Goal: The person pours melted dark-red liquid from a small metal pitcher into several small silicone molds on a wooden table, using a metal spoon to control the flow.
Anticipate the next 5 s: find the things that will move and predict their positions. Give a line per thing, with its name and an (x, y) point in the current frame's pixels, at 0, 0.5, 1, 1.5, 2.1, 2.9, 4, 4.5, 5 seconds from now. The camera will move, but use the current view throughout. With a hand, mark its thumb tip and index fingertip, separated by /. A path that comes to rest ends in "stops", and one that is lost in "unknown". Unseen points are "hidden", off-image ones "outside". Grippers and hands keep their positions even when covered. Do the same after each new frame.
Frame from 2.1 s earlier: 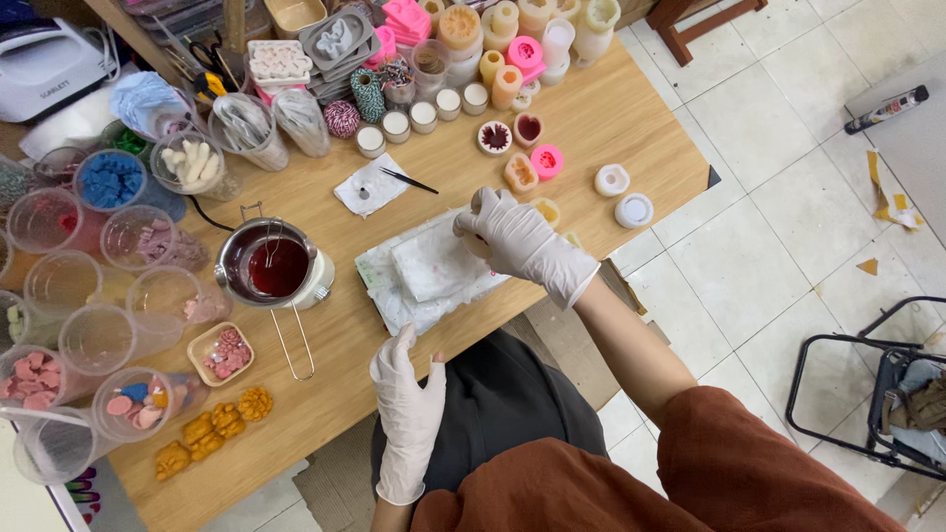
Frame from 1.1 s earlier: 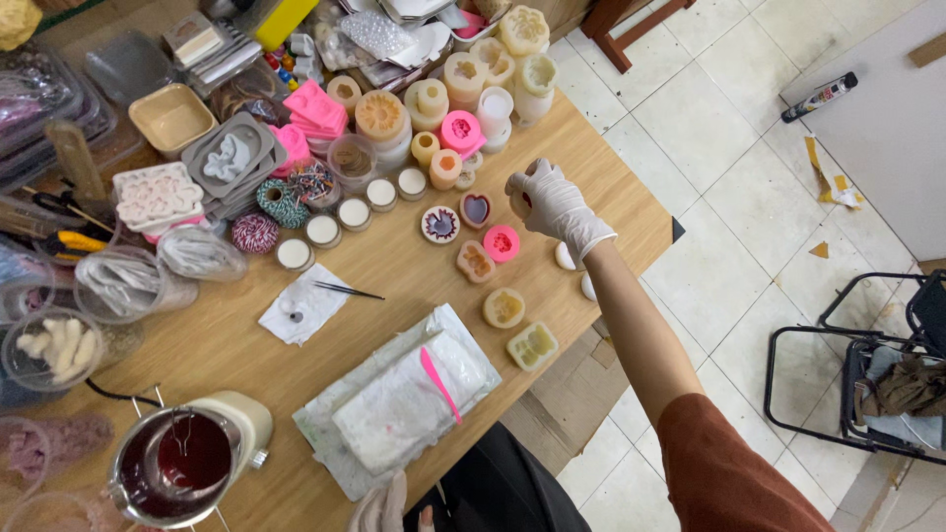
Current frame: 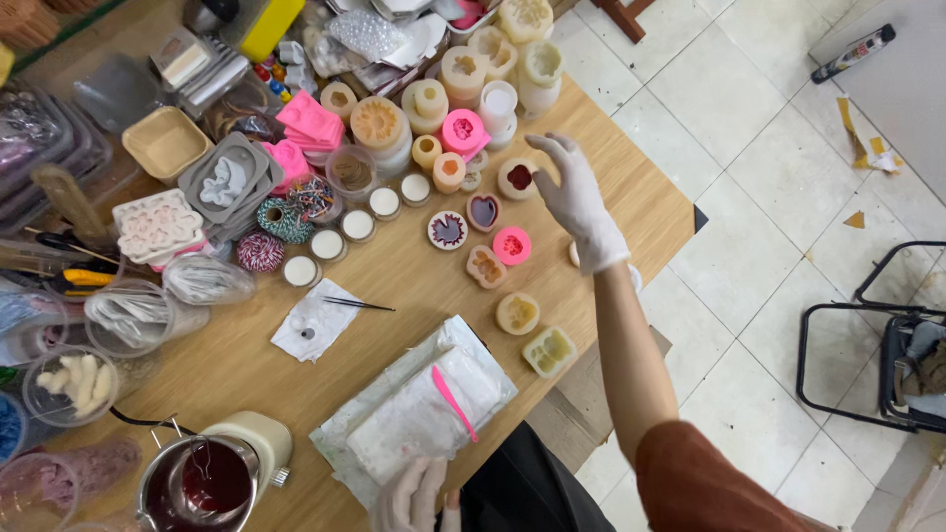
round translucent white silicone mold: (576, 254) (576, 254) (576, 254) (576, 254) (576, 254) (519, 302) (401, 412) stops
small metal pitcher with wire handle: (197, 486) (197, 486) (197, 486) (197, 486) (197, 486) (197, 486) (197, 486) (207, 502) outside
small metal spoon: (204, 470) (204, 470) (204, 470) (204, 470) (204, 470) (204, 470) (204, 470) (206, 487) outside
left hand: (456, 491)/(440, 461) (696, 524)/(720, 509) outside outside/(191, 518) outside outside outside/(268, 516) outside outside
right hand: (541, 179)/(533, 144) (835, 352)/(817, 297) (908, 406)/(897, 347) outside (579, 310)/(572, 265) (494, 344)/(510, 290) (397, 497)/(386, 478) outside (329, 485)/(339, 453)

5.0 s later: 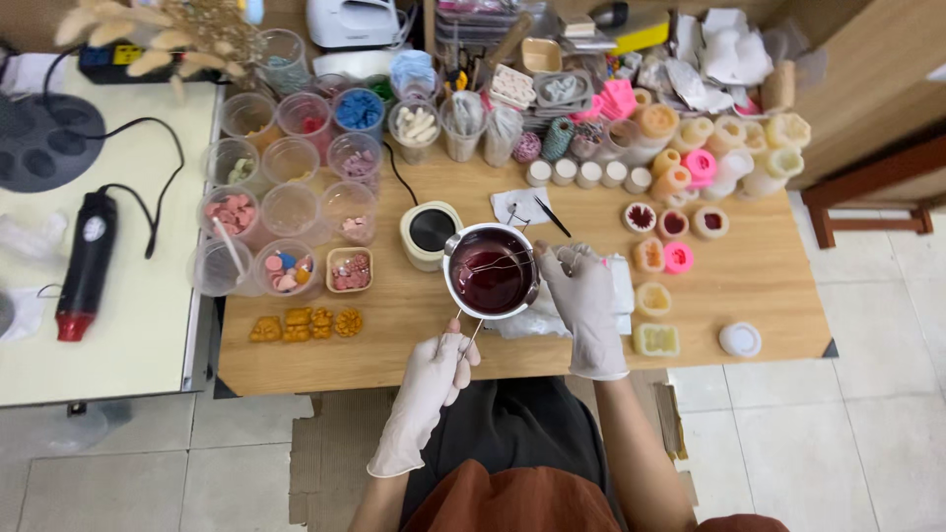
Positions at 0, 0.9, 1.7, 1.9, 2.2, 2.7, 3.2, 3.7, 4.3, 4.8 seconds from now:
small metal pitcher with wire handle: (491, 272) (539, 289) (529, 270) (532, 269) (537, 268) (544, 261) (549, 259) (545, 255) (531, 246) (529, 246)
small metal spoon: (485, 267) (524, 294) (536, 276) (535, 273) (537, 276) (551, 270) (556, 269) (562, 270) (573, 284) (577, 278)
left hand: (453, 329)/(473, 361) (498, 330)/(509, 374) (493, 320)/(499, 357) (496, 317)/(501, 355) (501, 314)/(505, 352) (505, 309)/(509, 346) (511, 306)/(514, 344) (508, 302)/(513, 338) (496, 295)/(502, 330) (496, 297)/(501, 329)
right hand: (541, 254)/(551, 248) (548, 281)/(545, 269) (577, 267)/(574, 258) (587, 257)/(583, 253) (594, 250)/(588, 251) (612, 245)/(603, 249) (617, 246)/(608, 246) (626, 247)/(616, 248) (629, 263)/(623, 263) (625, 262)/(622, 257)

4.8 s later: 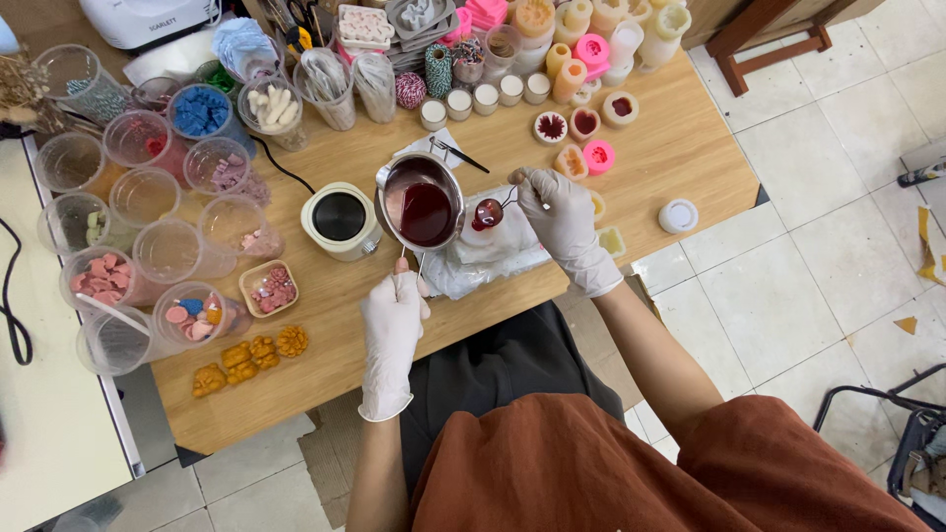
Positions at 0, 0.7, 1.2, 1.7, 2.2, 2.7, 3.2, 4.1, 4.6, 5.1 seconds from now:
small metal pitcher with wire handle: (420, 201) (422, 205) (433, 207) (438, 205) (436, 204) (429, 202) (419, 199) (418, 200) (428, 200) (442, 202)
small metal spoon: (488, 213) (488, 212) (457, 208) (449, 215) (453, 212) (463, 211) (482, 221) (483, 216) (461, 205) (453, 215)
right hand: (523, 182)/(518, 177) (503, 210)/(501, 205) (492, 175)/(488, 169) (487, 173)/(484, 169) (495, 163)/(489, 169) (505, 162)/(498, 170) (522, 180)/(517, 181) (504, 219)/(496, 211) (499, 168)/(495, 168) (485, 176)/(484, 172)

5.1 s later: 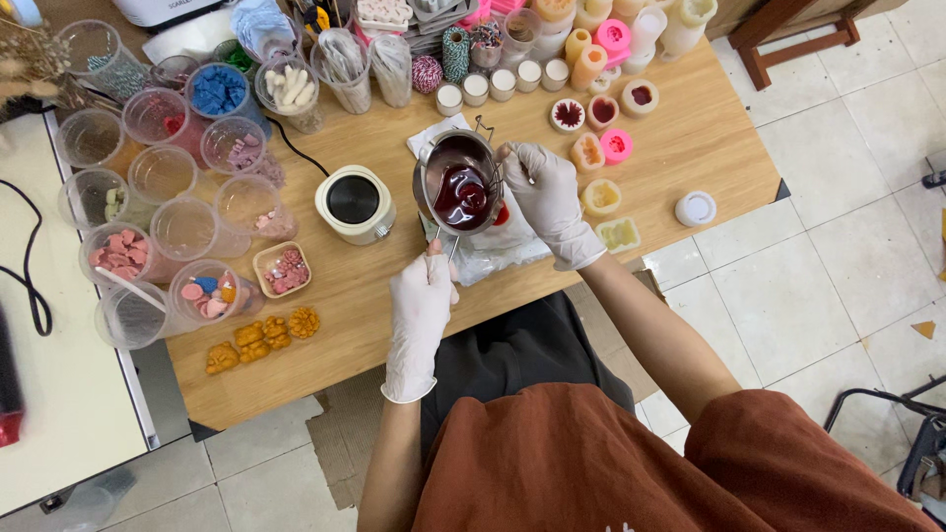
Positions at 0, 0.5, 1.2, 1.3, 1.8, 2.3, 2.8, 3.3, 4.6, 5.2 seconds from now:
small metal pitcher with wire handle: (460, 182) (460, 181) (455, 182) (449, 182) (435, 177) (436, 175) (446, 174) (469, 182) (457, 180) (444, 173)
small metal spoon: (470, 195) (471, 196) (482, 197) (486, 198) (503, 205) (502, 191) (494, 184) (472, 196) (487, 199) (506, 206)
right hand: (504, 156)/(503, 153) (520, 145)/(511, 151) (528, 144)/(521, 154) (532, 145)/(525, 155) (541, 164)/(537, 164) (525, 194)/(521, 183) (545, 141)/(537, 144) (509, 154)/(508, 152) (536, 144)/(527, 154) (546, 160)/(542, 162)

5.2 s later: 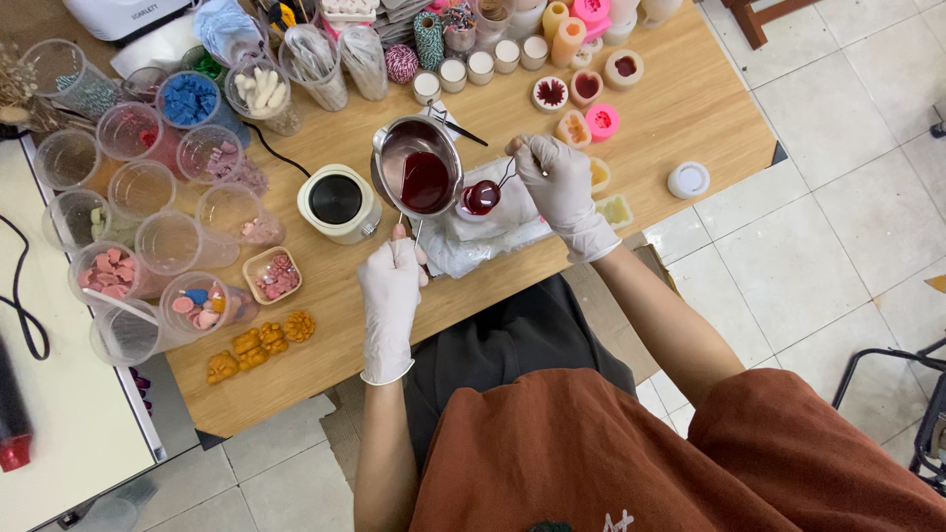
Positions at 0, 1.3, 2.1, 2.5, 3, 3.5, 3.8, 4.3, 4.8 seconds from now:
small metal pitcher with wire handle: (417, 166) (431, 159) (440, 162) (440, 164) (429, 166) (349, 183) (321, 195) (330, 188) (326, 186)
small metal spoon: (483, 195) (458, 164) (455, 180) (455, 180) (447, 179) (366, 196) (332, 195) (330, 187) (330, 187)
left hand: (402, 233)/(423, 265) (412, 232)/(430, 263) (418, 228)/(438, 268) (417, 229)/(437, 269) (405, 238)/(429, 266) (338, 253)/(370, 269) (322, 255)/(353, 266) (332, 245)/(365, 250) (333, 291)/(332, 292)
right hand: (519, 145)/(516, 147) (497, 121)/(493, 121) (498, 120)/(492, 129) (496, 119)/(490, 129) (469, 127)/(470, 130) (510, 121)/(503, 125) (583, 154)/(573, 150) (551, 172)/(542, 166) (464, 226)/(464, 161)

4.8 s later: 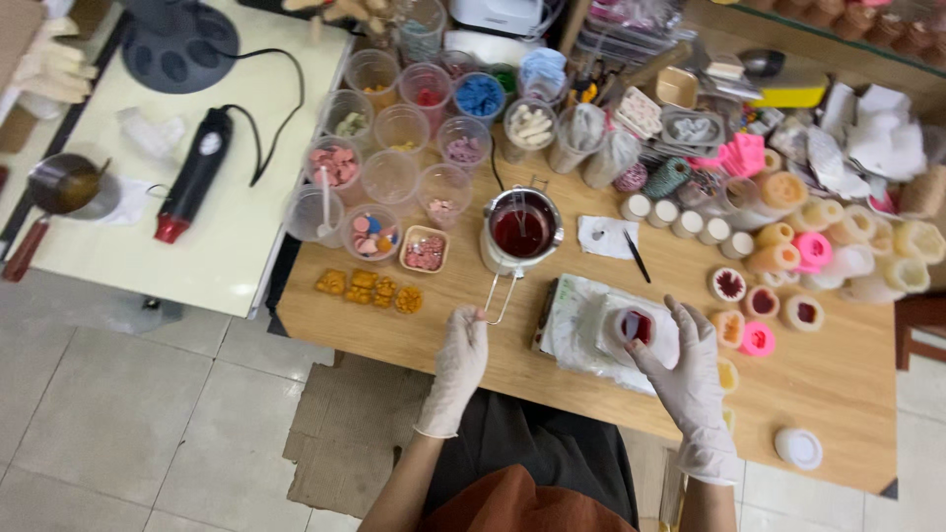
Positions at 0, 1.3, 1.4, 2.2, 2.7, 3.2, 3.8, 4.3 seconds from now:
round translucent white silicone mold: (633, 327) (633, 327) (633, 327) (632, 330) (627, 333) (630, 331) (670, 330) (762, 352)
small metal spoon: (522, 226) (507, 240) (507, 240) (509, 244) (516, 234) stops
left hand: (484, 313)/(476, 310) (493, 254)/(514, 277) (488, 254)/(509, 269) (503, 281)/(492, 255) (497, 274)/(492, 266) (521, 299)/(498, 259) (540, 338)/(519, 301) (567, 348)/(551, 309)
right hand: (631, 348)/(672, 301) (622, 355)/(652, 312) (618, 355)/(649, 312) (611, 350)/(625, 303) (618, 339)/(622, 313) (630, 338)/(633, 314) (681, 334)/(683, 310) (779, 345)/(786, 328)

